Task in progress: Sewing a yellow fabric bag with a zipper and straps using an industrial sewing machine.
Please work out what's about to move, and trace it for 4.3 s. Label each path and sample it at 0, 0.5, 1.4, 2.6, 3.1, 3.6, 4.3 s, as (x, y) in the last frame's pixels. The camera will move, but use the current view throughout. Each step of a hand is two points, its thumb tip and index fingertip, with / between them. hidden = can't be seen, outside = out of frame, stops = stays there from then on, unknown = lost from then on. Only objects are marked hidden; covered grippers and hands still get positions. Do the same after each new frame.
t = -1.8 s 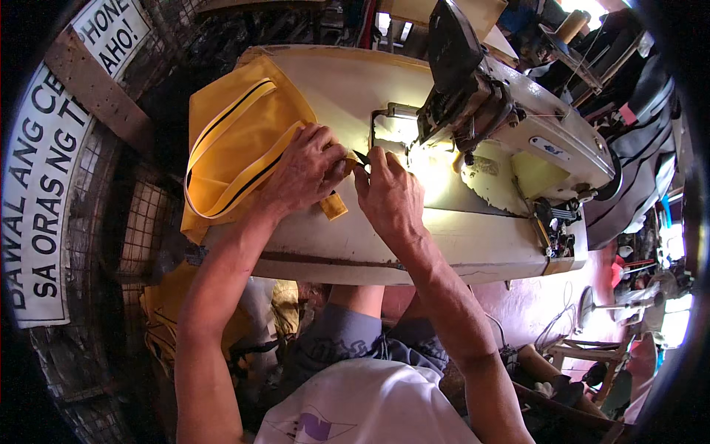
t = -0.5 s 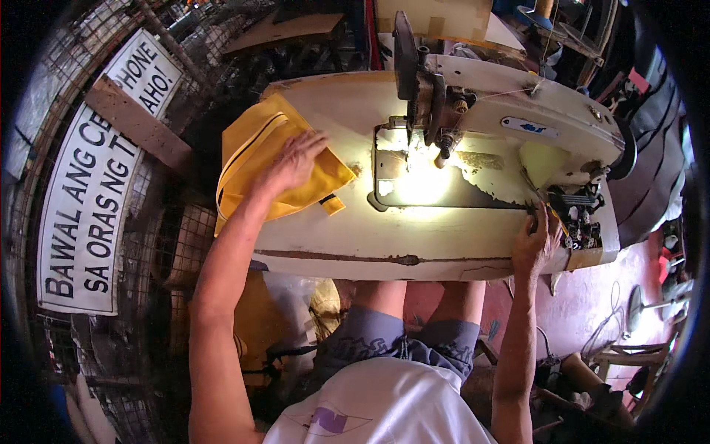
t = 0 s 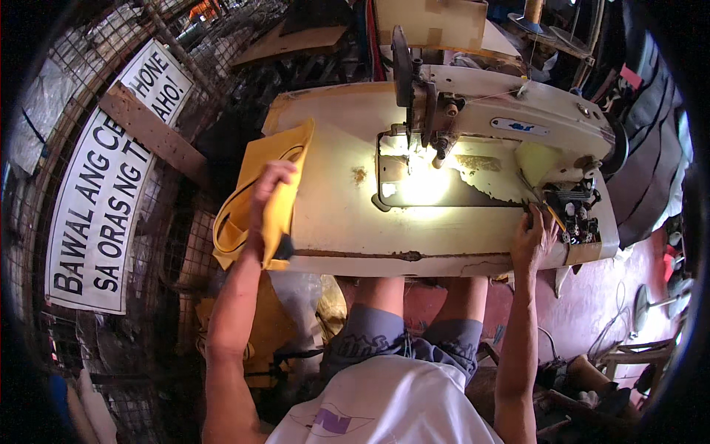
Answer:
yellow bag with black zipper: (264, 198) (249, 192) (252, 191) (296, 225) (269, 177) (333, 226) (338, 232)
left hand: (296, 183)/(292, 182) (191, 172)/(192, 173) (176, 187)/(180, 178) (226, 254)/(230, 213) (251, 245)/(235, 190) (366, 263)/(362, 227) (244, 222)/(255, 211)
right hand: (528, 218)/(534, 204) (527, 217)/(535, 204) (527, 219)/(534, 207) (259, 233)/(268, 215) (298, 202)/(279, 173) (405, 206)/(404, 211) (414, 200)/(425, 194)

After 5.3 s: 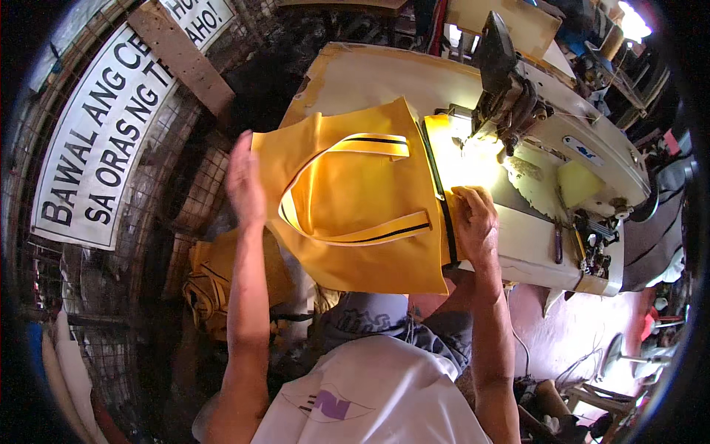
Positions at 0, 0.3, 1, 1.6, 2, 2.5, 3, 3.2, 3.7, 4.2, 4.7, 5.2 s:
yellow bag with black zipper: (361, 198) (357, 201) (376, 190) (389, 189) (371, 196) (387, 198) (383, 201) (388, 193) (410, 182) (365, 182) (411, 313) (423, 303)
left hand: (257, 153)/(252, 135) (259, 235)/(269, 228) (391, 212)/(401, 178) (313, 179)/(358, 165) (295, 194)/(314, 184) (362, 166)/(373, 147) (322, 224)/(345, 213) (338, 192)/(350, 191) (389, 178)/(393, 167) (332, 224)/(356, 201) (398, 340)/(412, 328) (432, 343)/(445, 329)
right hand: (459, 202)/(458, 192) (457, 199)/(457, 190) (454, 199)/(457, 189) (334, 281)/(351, 233) (414, 258)/(412, 233) (438, 225)/(436, 214) (436, 227)/(432, 217) (427, 236)/(423, 225) (554, 249)/(561, 235) (561, 272)/(568, 256) (497, 341)/(476, 332) (533, 335)/(545, 321)

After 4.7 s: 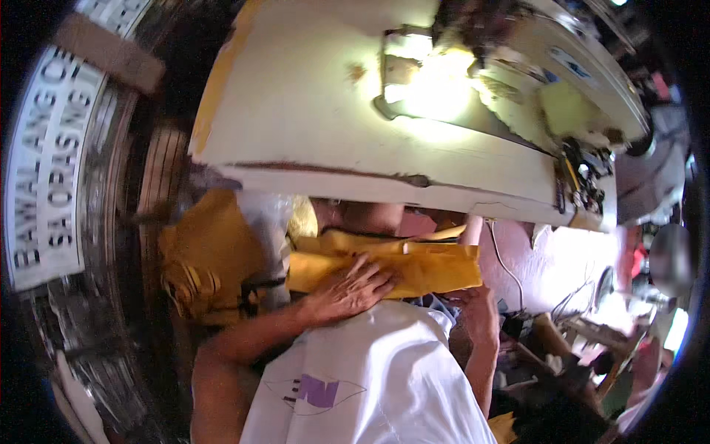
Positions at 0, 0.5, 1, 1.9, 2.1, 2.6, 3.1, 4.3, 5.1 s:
yellow bag with black zipper: (388, 263) (400, 250) (412, 243) (321, 265) (321, 265) (321, 265) (321, 265) (321, 265) (404, 249)
left hand: (379, 295)/(393, 279) (418, 293)/(430, 275) (385, 268)/(400, 245) (488, 288)/(499, 278) (478, 289)/(488, 278) (464, 297)/(472, 285) (457, 299)/(462, 286) (369, 282)/(370, 267) (209, 291)/(200, 280)
right hand: (489, 285)/(464, 276) (528, 279)/(540, 263) (447, 276)/(459, 248) (229, 360)/(220, 355) (246, 376)/(233, 368) (272, 301)/(262, 293) (281, 301)/(272, 293) (327, 295)/(322, 289) (464, 247)/(466, 249)

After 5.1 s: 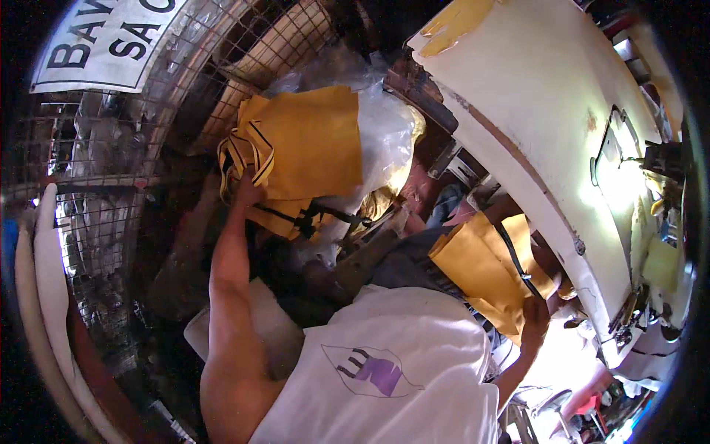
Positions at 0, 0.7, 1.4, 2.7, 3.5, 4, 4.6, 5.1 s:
yellow bag with black zipper: (490, 270) (490, 269) (499, 265) (487, 269) (506, 263) (509, 259) stops
stack of yellow panels with straps: (300, 144) (297, 144) (308, 145) (309, 145) (304, 145) (295, 146) (315, 133) (299, 146)
left hand: (266, 184)/(263, 167) (207, 178)/(202, 176) (387, 179)/(381, 165) (262, 174)/(256, 177) (245, 179)/(254, 185) (245, 142)/(246, 146) (316, 124)/(315, 115) (262, 181)/(256, 178)
right hand: (533, 302)/(531, 304) (532, 299)/(530, 299) (539, 298)/(534, 298) (529, 303)/(528, 302) (538, 298)/(543, 294) (540, 295)/(543, 295) (542, 295)/(542, 294) (539, 288)/(541, 289)

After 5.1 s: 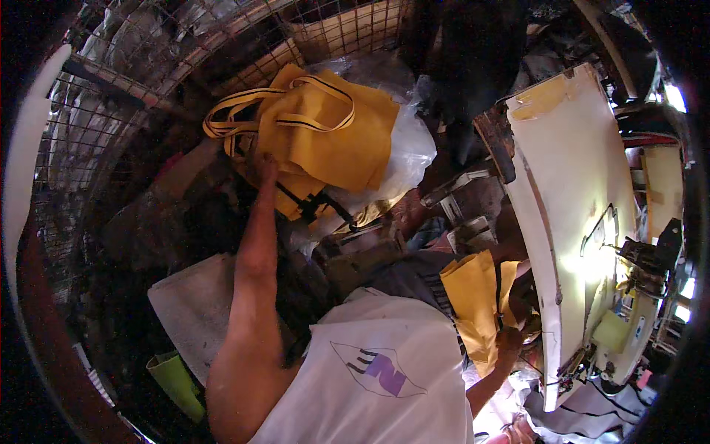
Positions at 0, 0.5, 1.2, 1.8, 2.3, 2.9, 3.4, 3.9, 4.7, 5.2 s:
stack of yellow panels with straps: (327, 131) (329, 130) (327, 121) (176, 217) (178, 217) (179, 217) (185, 219) stops
stack of yellow panels with straps: (266, 98) (266, 98) (266, 98) (266, 98) (266, 98) (266, 98) (266, 98) (266, 98) (327, 128) (337, 125)
left hand: (266, 150)/(261, 145) (274, 143)/(265, 139) (254, 99)/(246, 92) (138, 283)/(137, 278) (151, 292)/(149, 289) (152, 293)/(151, 290) (188, 158)/(185, 150) (274, 155)/(267, 149) (293, 141)/(278, 133) (320, 107)/(300, 97)
right hand: (498, 329)/(499, 330) (493, 262)/(503, 254) (482, 256)/(490, 247) stops

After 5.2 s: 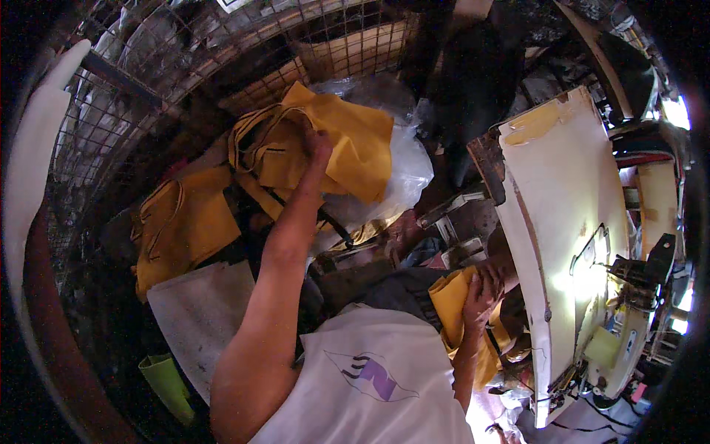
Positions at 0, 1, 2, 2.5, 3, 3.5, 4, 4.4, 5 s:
yellow bag with black zipper: (459, 313) (458, 311) (459, 310) (461, 311) (457, 310) (456, 313) (457, 312) (469, 323) (473, 321)
stack of yellow panels with straps: (338, 144) (330, 144) (332, 146) (365, 148) (368, 155) (341, 150) stops
left hand: (322, 126)/(304, 115) (265, 141)/(261, 142) (264, 135)/(259, 132) (368, 129)/(371, 117) (357, 129)/(359, 107) (268, 163)/(255, 153) (456, 248)/(462, 227) (481, 281)/(480, 252) (486, 279)/(484, 251)

